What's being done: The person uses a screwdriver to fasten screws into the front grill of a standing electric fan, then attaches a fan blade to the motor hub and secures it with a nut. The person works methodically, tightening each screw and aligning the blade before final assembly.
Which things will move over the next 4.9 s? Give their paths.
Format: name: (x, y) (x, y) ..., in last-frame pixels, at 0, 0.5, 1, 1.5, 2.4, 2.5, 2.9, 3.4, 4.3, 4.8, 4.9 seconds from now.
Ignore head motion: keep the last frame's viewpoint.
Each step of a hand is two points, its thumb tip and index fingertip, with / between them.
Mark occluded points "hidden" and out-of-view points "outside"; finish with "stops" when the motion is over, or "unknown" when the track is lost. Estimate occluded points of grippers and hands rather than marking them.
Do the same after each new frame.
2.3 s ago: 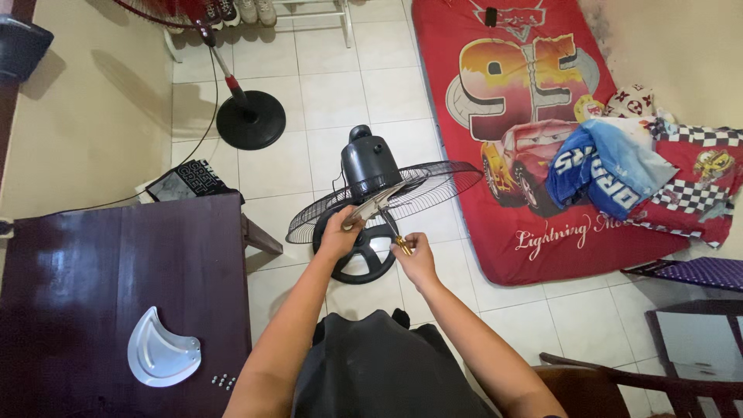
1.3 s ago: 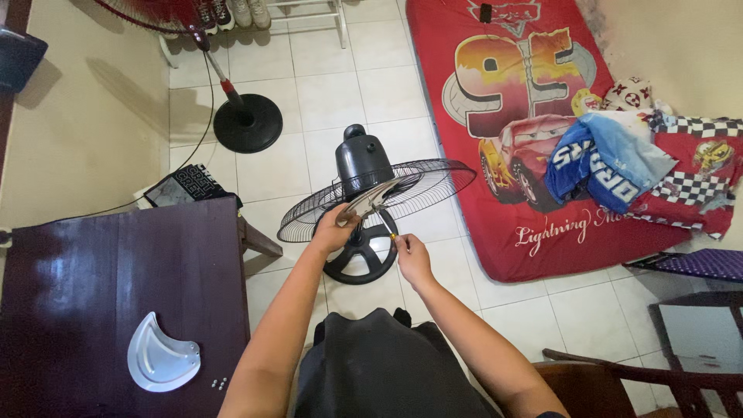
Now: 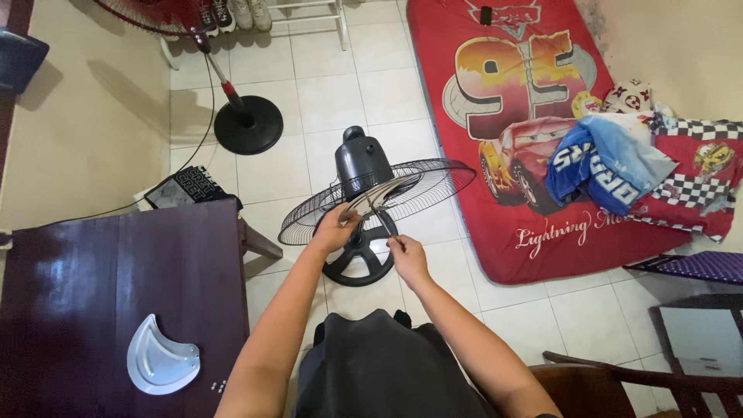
yellow and black handled screwdriver: (391, 235) (392, 233) (390, 232) (387, 231) (386, 233) (385, 233) (383, 244) (376, 233) (414, 229) (405, 239) (398, 243)
silver metal fan blade with hub: (366, 203) (374, 202) (370, 202) (370, 203) (372, 204) (371, 204) (350, 213) (336, 235) (391, 222) (379, 219) (379, 219)
left hand: (360, 217)/(356, 213) (369, 217)/(368, 207) (365, 216)/(367, 217) (365, 218)/(367, 217) (368, 217)/(369, 217) (368, 218)/(369, 218) (350, 224)/(347, 211) (324, 239)/(311, 232) (386, 253)/(372, 236) (377, 264)/(362, 247) (370, 275)/(358, 260)
right hand: (390, 240)/(388, 246) (388, 240)/(392, 237) (389, 233)/(385, 236) (390, 236)/(383, 243) (391, 235)/(386, 243) (391, 235)/(385, 243) (387, 249)/(386, 256) (379, 241)/(378, 243) (418, 232)/(415, 230) (413, 242)/(409, 242) (407, 248)/(404, 247)

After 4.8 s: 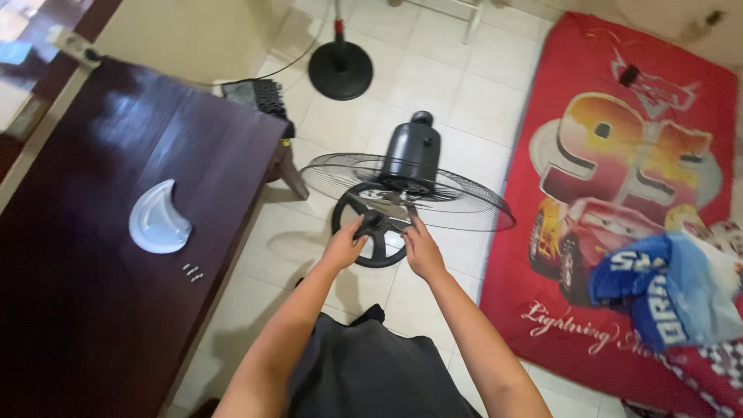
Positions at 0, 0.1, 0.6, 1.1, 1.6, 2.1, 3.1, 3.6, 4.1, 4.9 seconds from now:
yellow and black handled screwdriver: (402, 231) (392, 230) (275, 244) (186, 251) (183, 248) (195, 243) (352, 210) (377, 204) (418, 204) (417, 217)
silver metal fan blade with hub: (392, 209) (392, 209) (392, 209) (392, 209) (392, 209) (392, 209) (379, 205) (382, 200) (359, 187) (383, 189)
left hand: (366, 238)/(362, 217) (353, 243)/(352, 225) (252, 272)/(250, 264) (154, 284)/(146, 287) (156, 289)/(150, 284) (158, 280)/(153, 275) (335, 249)/(336, 246) (370, 246)/(369, 243) (378, 217)/(379, 213) (373, 196)/(378, 189)
right hand: (406, 237)/(404, 236) (398, 239)/(396, 236) (282, 248)/(284, 245) (188, 261)/(195, 253) (189, 255)/(190, 251) (195, 249)/(199, 244) (366, 210)/(364, 211) (384, 204)/(380, 203) (407, 202)/(410, 197) (403, 214)/(406, 209)

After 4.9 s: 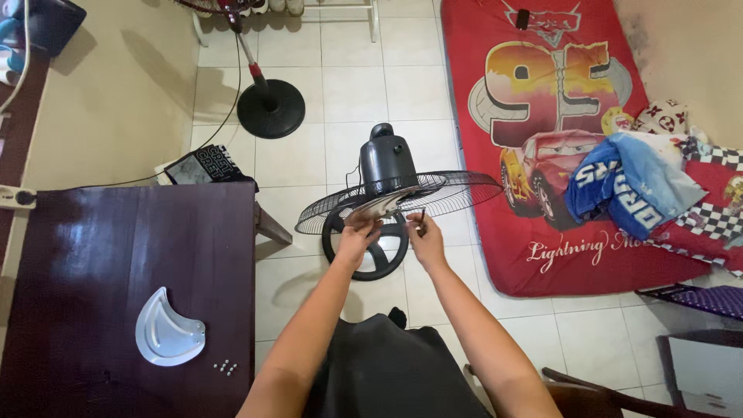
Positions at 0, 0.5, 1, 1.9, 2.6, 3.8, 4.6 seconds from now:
yellow and black handled screwdriver: (421, 223) (408, 217) (404, 217) (404, 219) (407, 215) (390, 243) (386, 242)
silver metal fan blade with hub: (371, 209) (369, 208) (376, 206) (384, 203) (386, 202) (375, 204) (371, 204)
right hand: (408, 226)/(409, 221) (388, 222)/(390, 221) (385, 219)/(387, 217) (388, 218)/(389, 215) (387, 215)/(392, 207) (392, 261)/(391, 236) (385, 259)/(386, 234)

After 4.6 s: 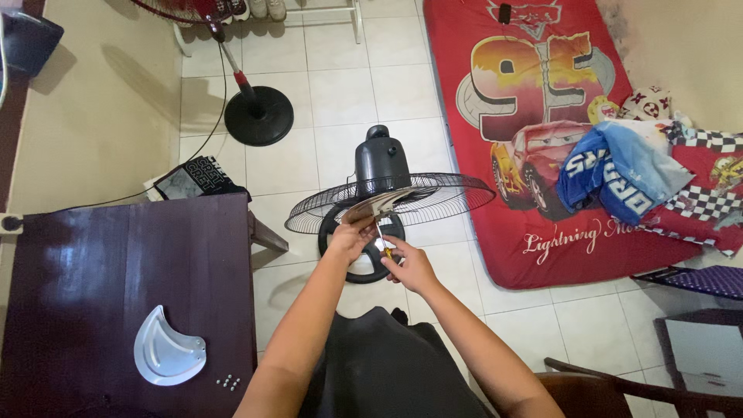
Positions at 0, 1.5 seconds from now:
right hand: (384, 261)/(384, 236) (392, 253)/(385, 259)

